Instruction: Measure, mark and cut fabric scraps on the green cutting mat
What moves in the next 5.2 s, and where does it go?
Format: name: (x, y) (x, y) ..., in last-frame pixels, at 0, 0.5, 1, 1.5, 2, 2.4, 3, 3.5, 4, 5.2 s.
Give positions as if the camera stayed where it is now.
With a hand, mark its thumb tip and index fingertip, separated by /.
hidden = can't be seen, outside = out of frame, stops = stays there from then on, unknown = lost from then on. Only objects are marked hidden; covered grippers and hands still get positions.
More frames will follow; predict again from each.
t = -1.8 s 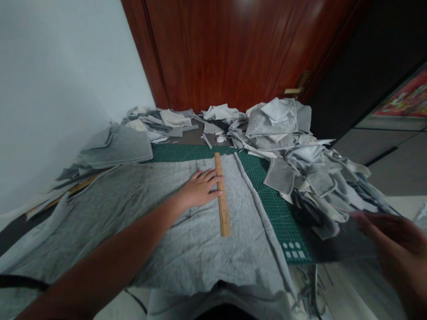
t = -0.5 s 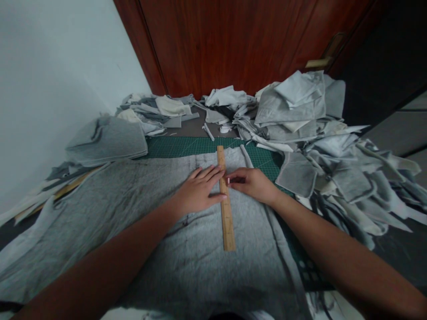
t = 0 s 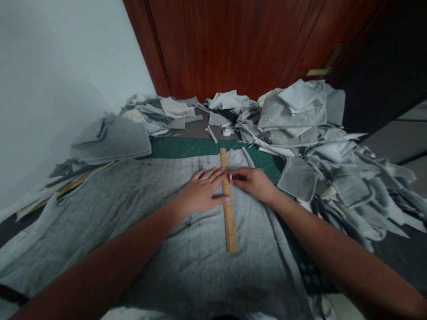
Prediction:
pink tailor's chalk: (230, 178) (229, 168) (228, 160) (227, 155) (227, 151) (231, 147) (230, 170) (226, 173) (226, 173) (229, 169)
right hand: (231, 182)/(226, 176) (230, 172)/(225, 169) (228, 163)/(224, 160) (227, 158)/(224, 154) (227, 155)/(223, 152) (229, 150)/(228, 148) (229, 172)/(228, 170) (229, 173)/(229, 172) (232, 175)/(230, 176) (235, 172)/(233, 178)

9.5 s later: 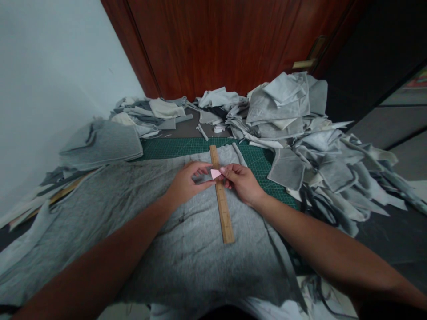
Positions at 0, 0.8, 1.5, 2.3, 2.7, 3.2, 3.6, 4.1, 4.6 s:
pink tailor's chalk: (216, 173) (213, 172) (214, 172) (222, 172) (225, 176) (224, 178) (224, 177) (221, 178) (222, 186)
left hand: (214, 181)/(212, 170) (210, 177)/(210, 170) (210, 177)/(212, 168) (214, 181)/(215, 170) (221, 199)/(219, 174) (224, 203)/(221, 175) (225, 207)/(221, 175) stops
right hand: (219, 168)/(221, 177) (217, 172)/(219, 175) (219, 169)/(221, 178) (219, 174)/(222, 175) (220, 179)/(219, 178) (220, 183)/(219, 181) (223, 183)/(219, 179) (222, 182)/(218, 178) (224, 193)/(221, 191)

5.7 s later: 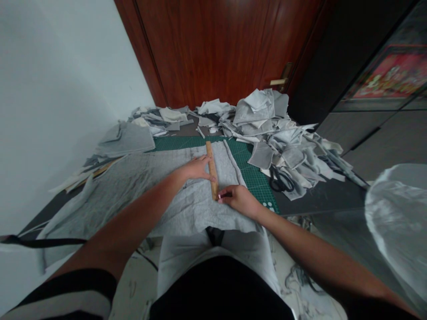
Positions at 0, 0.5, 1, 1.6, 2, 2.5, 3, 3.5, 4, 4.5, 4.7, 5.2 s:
wooden ruler: (212, 172) (212, 171) (213, 174) (216, 188) (216, 180) (217, 183) stops
pink tailor's chalk: (220, 196) (221, 204) (229, 187) (229, 180) (227, 171) (223, 181) (222, 180) (220, 180) (222, 188) (226, 203) (227, 206) (228, 209)
left hand: (216, 182)/(213, 159) (216, 181)/(214, 160) (218, 185)/(213, 162) (220, 193)/(215, 173) (222, 187)/(217, 168) (222, 194)/(220, 171) stops
right hand: (219, 201)/(217, 198) (220, 209)/(219, 205) (226, 189)/(226, 188) (226, 181)/(227, 181) (226, 175)/(225, 175) (223, 187)/(221, 184) (221, 186)/(219, 182) (221, 186)/(220, 183) (223, 194)/(221, 191) (227, 208)/(225, 205) (228, 211)/(225, 209) (228, 214)/(227, 212)

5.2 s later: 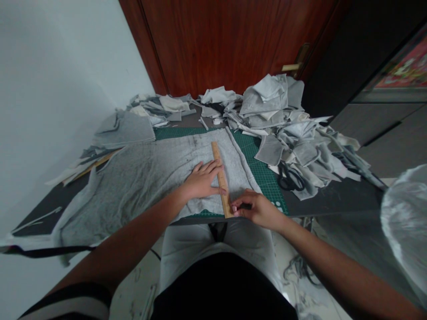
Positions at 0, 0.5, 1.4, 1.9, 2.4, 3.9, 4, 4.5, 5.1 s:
wooden ruler: (221, 180) (221, 179) (221, 180) (221, 181) (221, 181) (195, 173) stops
pink tailor's chalk: (234, 209) (235, 212) (236, 215) (237, 217) (252, 197) (337, 185) stops
left hand: (227, 191)/(223, 167) (226, 192)/(222, 167) (226, 192)/(223, 167) (227, 192)/(223, 168) (224, 191)/(224, 172) (205, 190)/(207, 183) (209, 197)/(210, 192) (216, 209)/(219, 206) (220, 214)/(220, 210)
right hand: (233, 213)/(231, 211) (234, 218)/(232, 214) (234, 221)/(234, 218) (234, 224)/(235, 221) (249, 203)/(247, 198) (286, 190)/(284, 184) (274, 192)/(271, 186) (264, 175)/(267, 171) (281, 173)/(288, 168)

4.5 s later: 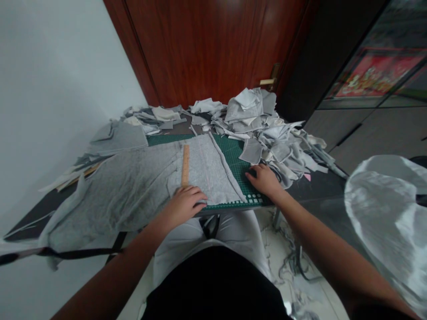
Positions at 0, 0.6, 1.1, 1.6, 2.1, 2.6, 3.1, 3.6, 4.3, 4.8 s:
black scissors: (265, 165) (264, 166) (266, 169) (281, 175) (249, 258) (238, 260) (229, 248) (226, 248) stops
right hand: (247, 173)/(250, 169) (262, 170)/(268, 166) (268, 179)/(270, 174) (277, 176)/(277, 183) (250, 266)/(247, 271) (238, 269)/(238, 280) (229, 253)/(228, 264) (227, 252)/(224, 262) (226, 253)/(227, 264) (225, 256)/(226, 265)

